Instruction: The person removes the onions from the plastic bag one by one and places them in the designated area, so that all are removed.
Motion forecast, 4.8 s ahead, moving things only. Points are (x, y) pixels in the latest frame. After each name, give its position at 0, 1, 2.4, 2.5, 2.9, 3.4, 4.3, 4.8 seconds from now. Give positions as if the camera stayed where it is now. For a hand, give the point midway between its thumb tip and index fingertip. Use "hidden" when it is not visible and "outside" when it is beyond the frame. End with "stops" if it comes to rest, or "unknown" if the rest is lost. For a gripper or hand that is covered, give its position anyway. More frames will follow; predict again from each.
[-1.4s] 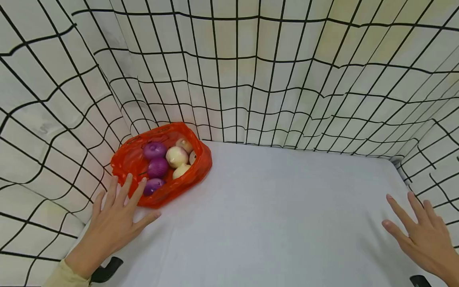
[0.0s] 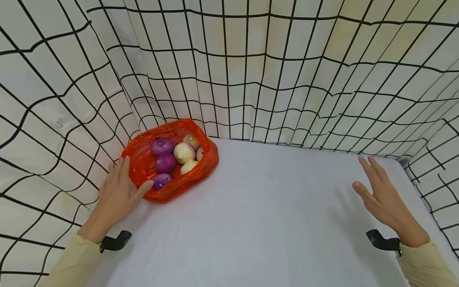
red plastic bag of onions: (170, 161) (170, 161) (170, 161) (172, 160) (174, 161) (174, 162) (187, 167) (197, 171)
white onion with purple tint: (200, 154) (200, 154) (200, 154) (200, 154) (200, 155) (202, 158) (215, 164) (224, 169)
pale yellow onion: (189, 167) (189, 167) (189, 167) (189, 167) (189, 170) (191, 171) (202, 178) (209, 182)
left hand: (132, 170) (124, 167) (122, 167) (124, 166) (127, 165) (126, 167) (138, 166) (147, 166)
right hand: (346, 169) (283, 148) (210, 135) (207, 134) (196, 139) (196, 144) (212, 150) (222, 154)

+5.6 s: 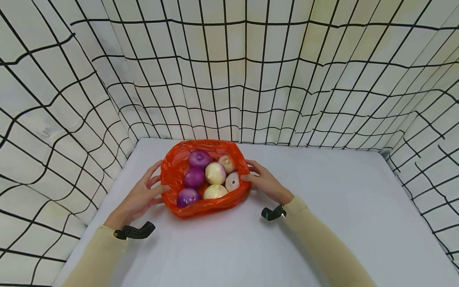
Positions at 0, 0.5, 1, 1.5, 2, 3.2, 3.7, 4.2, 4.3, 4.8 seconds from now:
red plastic bag of onions: (206, 179) (218, 185) (228, 193) (238, 204) (236, 203) (239, 203) (241, 203) stops
white onion with purple tint: (232, 182) (244, 191) (255, 202) (266, 214) (265, 212) (265, 212) (269, 211) stops
pale yellow onion: (215, 192) (225, 200) (235, 212) (245, 223) stops
left hand: (158, 172) (170, 176) (180, 184) (186, 192) (180, 182) (194, 182) (194, 183) (195, 184) stops
right hand: (232, 168) (245, 177) (257, 189) (268, 199) (281, 184) (257, 199) (262, 204) (263, 208) stops

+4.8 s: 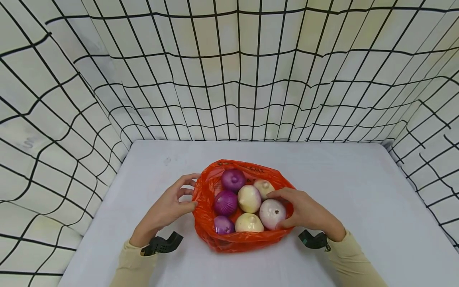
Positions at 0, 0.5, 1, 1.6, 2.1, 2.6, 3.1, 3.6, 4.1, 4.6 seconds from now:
white onion with purple tint: (273, 214) (272, 212) (271, 210) (275, 204) (286, 195) (300, 183) (306, 175) (307, 175) (307, 177) (307, 179)
right hand: (263, 210) (263, 208) (263, 207) (266, 201) (277, 193) (290, 181) (297, 173) (299, 172) (299, 174) (298, 176)

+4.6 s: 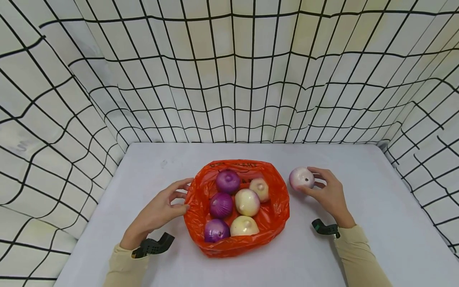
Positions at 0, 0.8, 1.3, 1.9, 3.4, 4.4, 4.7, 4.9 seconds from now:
white onion with purple tint: (301, 180) (304, 184) (292, 178) stops
right hand: (294, 178) (295, 178) (297, 177) (289, 176) (237, 216) (233, 230) (233, 233) (233, 236)

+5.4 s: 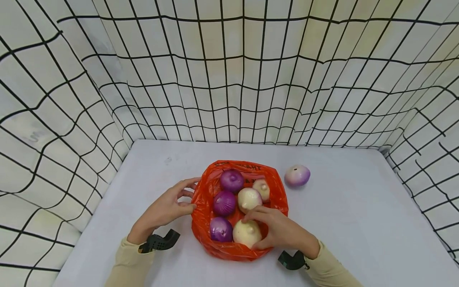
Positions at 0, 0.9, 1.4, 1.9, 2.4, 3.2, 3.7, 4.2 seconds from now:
pale yellow onion: (247, 233) (247, 231) (247, 228) (249, 221) (254, 214) (267, 195) (280, 185) (295, 176)
right hand: (237, 235) (239, 233) (239, 230) (243, 222) (248, 215) (263, 195) (276, 187) (290, 178)

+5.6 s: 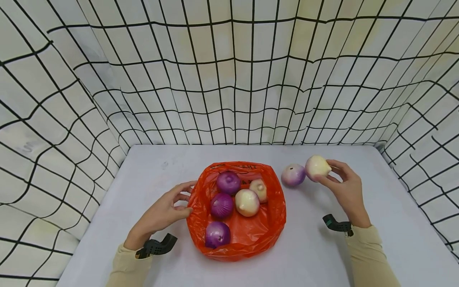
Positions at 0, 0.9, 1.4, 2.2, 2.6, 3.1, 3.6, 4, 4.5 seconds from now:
pale yellow onion: (317, 168) (318, 177) (313, 180) stops
right hand: (311, 169) (312, 176) (313, 176) (310, 172) (302, 172) (288, 173) (267, 169) (249, 174) (235, 184)

